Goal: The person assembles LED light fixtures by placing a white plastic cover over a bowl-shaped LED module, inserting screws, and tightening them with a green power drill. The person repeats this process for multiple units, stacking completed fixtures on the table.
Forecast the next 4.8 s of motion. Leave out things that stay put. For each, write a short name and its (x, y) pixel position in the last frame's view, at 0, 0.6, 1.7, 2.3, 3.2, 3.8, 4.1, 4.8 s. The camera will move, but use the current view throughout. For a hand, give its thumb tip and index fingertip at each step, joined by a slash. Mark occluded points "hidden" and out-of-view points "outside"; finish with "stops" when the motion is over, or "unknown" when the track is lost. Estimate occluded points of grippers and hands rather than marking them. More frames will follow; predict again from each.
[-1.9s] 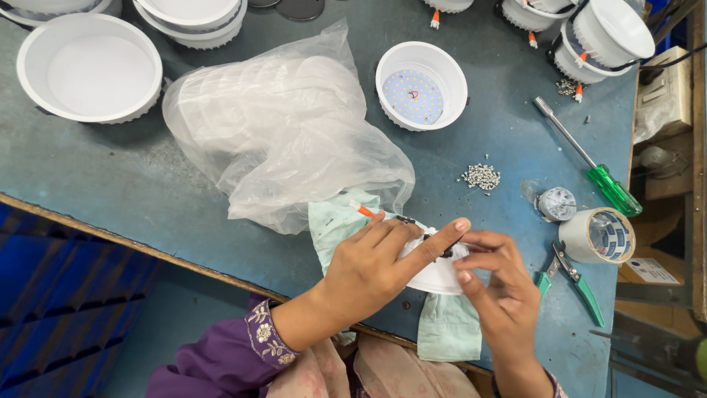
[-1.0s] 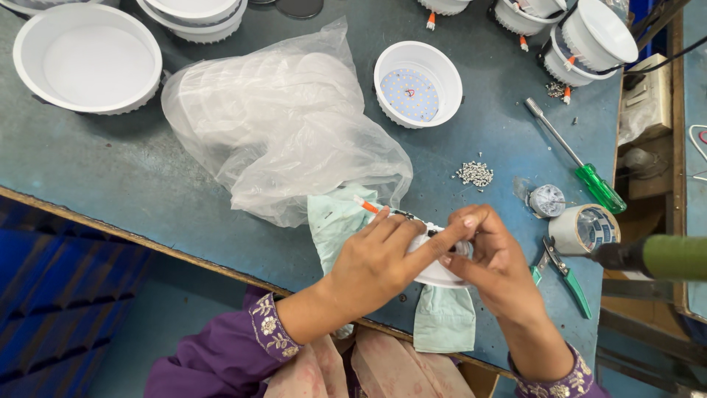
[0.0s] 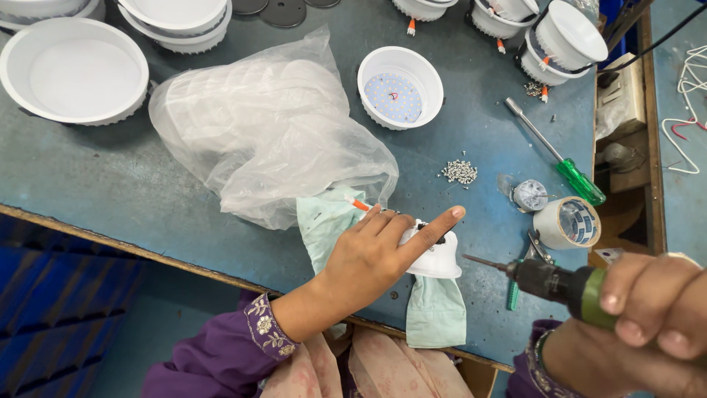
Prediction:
white LED fixture with black clips: (431, 254) (430, 254) (428, 252) (430, 246) (406, 221) (416, 211) (399, 217) (402, 240)
green power drill: (591, 294) (551, 285) (543, 280) (534, 260) (706, 292) (686, 246) stops
left hand: (409, 237)/(457, 207) (410, 237)/(456, 206) (409, 235)/(457, 205) (418, 229)/(470, 202) (394, 213)/(351, 137) (345, 211)/(324, 163) (398, 242)/(411, 184) (378, 233)/(408, 197)
right hand: outside/(680, 342) (687, 330)/(679, 317) (672, 320)/(661, 306) (633, 287)/(647, 274) outside (447, 222)/(463, 188) (415, 226)/(412, 182) (418, 217)/(426, 217)

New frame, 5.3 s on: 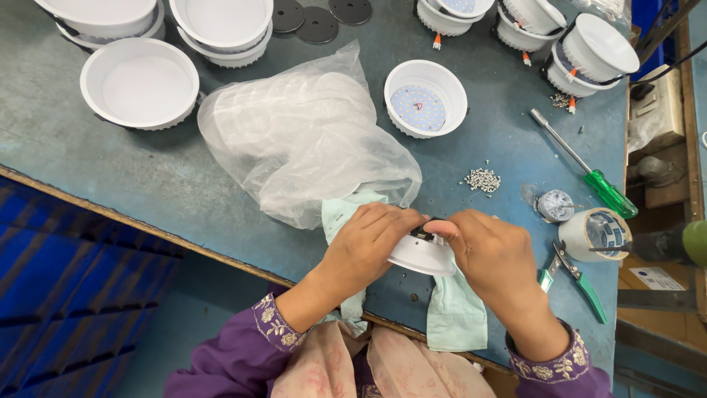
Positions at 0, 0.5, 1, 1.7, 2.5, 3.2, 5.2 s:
white LED fixture with black clips: (420, 250) (398, 254) (412, 249) (423, 245) (422, 246) (424, 243) (431, 232)
green power drill: (679, 243) (679, 243) (679, 243) (679, 243) (679, 243) (679, 243) (600, 255)
left hand: (399, 242)/(420, 217) (371, 246)/(411, 206) (378, 244)/(412, 201) (399, 239)/(422, 194) (418, 244)/(439, 199) (416, 245)/(437, 200) (420, 229)/(437, 181)
right hand: (435, 227)/(441, 227) (403, 233)/(426, 235) (489, 201)/(491, 195) (523, 221)/(525, 212) (434, 252)/(433, 243) (437, 248)/(439, 220) (690, 288)/(663, 271)

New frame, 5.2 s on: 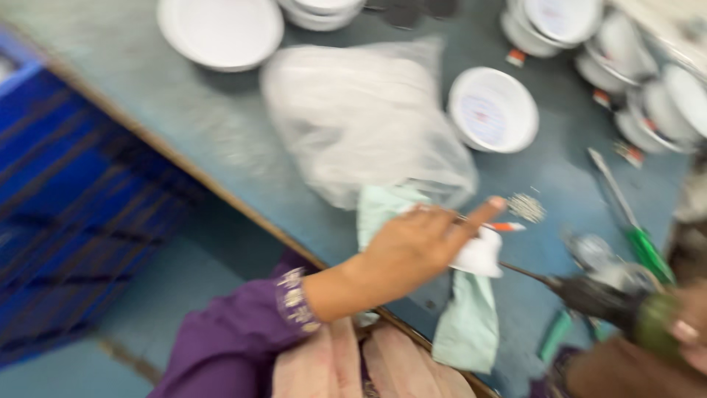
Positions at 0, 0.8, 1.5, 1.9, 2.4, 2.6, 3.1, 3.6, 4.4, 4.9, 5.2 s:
white LED fixture with black clips: (470, 249) (470, 253) (474, 256) (476, 254) (468, 251) (458, 236) (430, 212) outside (405, 2) stops
green power drill: (652, 321) (639, 305) (625, 289) (619, 279) (699, 305) (705, 333) (687, 355) stops
white bowl housing with LED board: (493, 109) (493, 109) (493, 109) (493, 109) (493, 109) (493, 109) (493, 109) (493, 109) (493, 109) (488, 171) (453, 252)
left hand: (456, 242)/(492, 199) (450, 241)/(493, 199) (461, 247)/(506, 204) (461, 247)/(506, 203) (447, 236)/(501, 194) (429, 218)/(472, 170) (405, 198)/(418, 157) outside (464, 161)/(502, 115) (435, 181)/(441, 183) (407, 229)/(420, 232)
right hand: outside outside outside (692, 308)/(704, 277) (641, 284)/(675, 263) outside (625, 333)/(667, 326) (439, 288)/(449, 270) (433, 290)/(437, 282) (454, 289)/(452, 284) (472, 288)/(481, 272)

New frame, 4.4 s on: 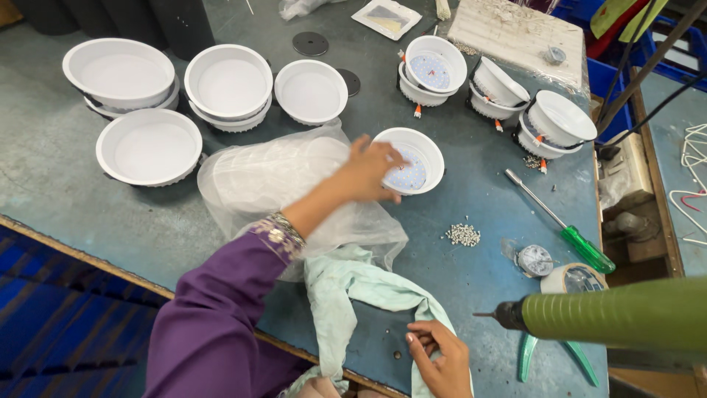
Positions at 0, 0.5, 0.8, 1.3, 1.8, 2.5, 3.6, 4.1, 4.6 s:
white bowl housing with LED board: (409, 160) (415, 212) (412, 294) (414, 297) (407, 298) (417, 293) (404, 299) stops
round white diffuser cover: hidden hidden hidden hidden hidden hidden hidden (278, 187) (379, 208)
mint green cloth: (353, 282) (353, 282) (353, 282) (331, 297) (322, 296) stops
left hand: (400, 207)/(418, 161) (375, 232)/(382, 233) (364, 284)/(375, 283) (311, 322)/(340, 309) (300, 266)/(304, 254) (291, 251)/(275, 192) (289, 220)/(280, 215) (240, 168)/(242, 145) (369, 210)/(376, 204)
right hand: (411, 337)/(413, 327) (429, 330)/(426, 325) (446, 324)/(452, 305) (448, 322)/(464, 296) (443, 323)/(455, 298) (452, 320)/(463, 296) (438, 326)/(451, 300) stops

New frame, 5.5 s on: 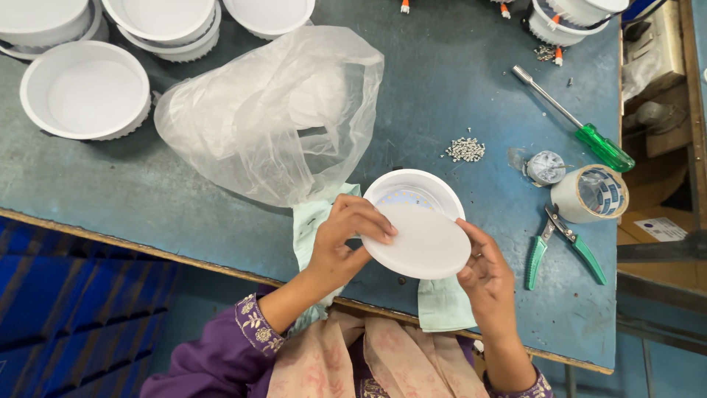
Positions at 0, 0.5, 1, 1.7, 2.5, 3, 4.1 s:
white bowl housing with LED board: (413, 210) (413, 210) (415, 235) (414, 230) (414, 224) stops
round white diffuser cover: (416, 241) (427, 237) (415, 204) (412, 218) (413, 227) stops
left hand: (385, 245)/(384, 240) (390, 242)/(399, 235) (387, 248)/(392, 218) (380, 252)/(380, 221) (376, 264)/(383, 250) (405, 315)/(419, 267) (396, 294)/(414, 247)
right hand: (457, 267)/(461, 224) (454, 272)/(468, 207) (445, 241)/(450, 185) (448, 255)/(444, 202) (450, 262)/(440, 224) (450, 280)/(442, 241) (432, 252)/(444, 216)

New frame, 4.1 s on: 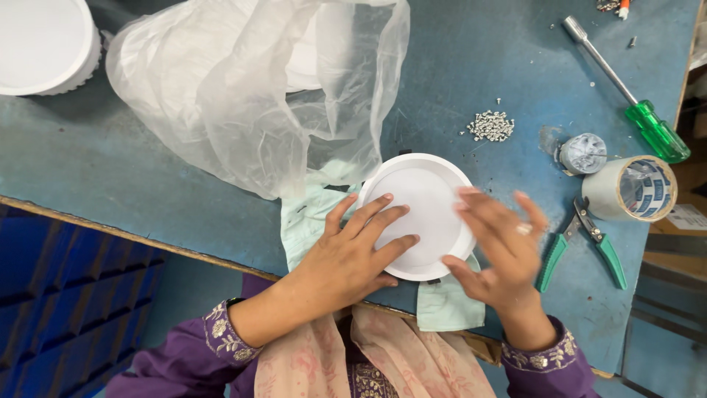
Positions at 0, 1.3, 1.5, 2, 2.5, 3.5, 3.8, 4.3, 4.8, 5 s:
white bowl housing with LED board: (419, 217) (414, 184) (404, 186) (418, 235) (408, 247) (417, 233) (418, 232) (414, 234) (413, 241) (414, 247)
round white diffuser cover: (418, 220) (411, 201) (406, 205) hidden hidden hidden hidden hidden hidden hidden
left hand: (391, 288)/(415, 241) (352, 186)/(364, 171) (373, 203)/(386, 182) (399, 231)/(422, 197) (399, 242)/(415, 210) (390, 224)/(412, 190) (387, 227)/(412, 189) (395, 227)/(411, 192) (389, 237)/(413, 203) (388, 241)/(417, 208)
right hand: (436, 251)/(455, 210) (461, 195)/(489, 188) (446, 195)/(468, 194) (414, 265)/(446, 225) (418, 271)/(434, 226) (446, 212)/(440, 206) (445, 213)/(441, 207) (445, 223)/(438, 209) (445, 247)/(439, 222) (447, 253)/(441, 227)

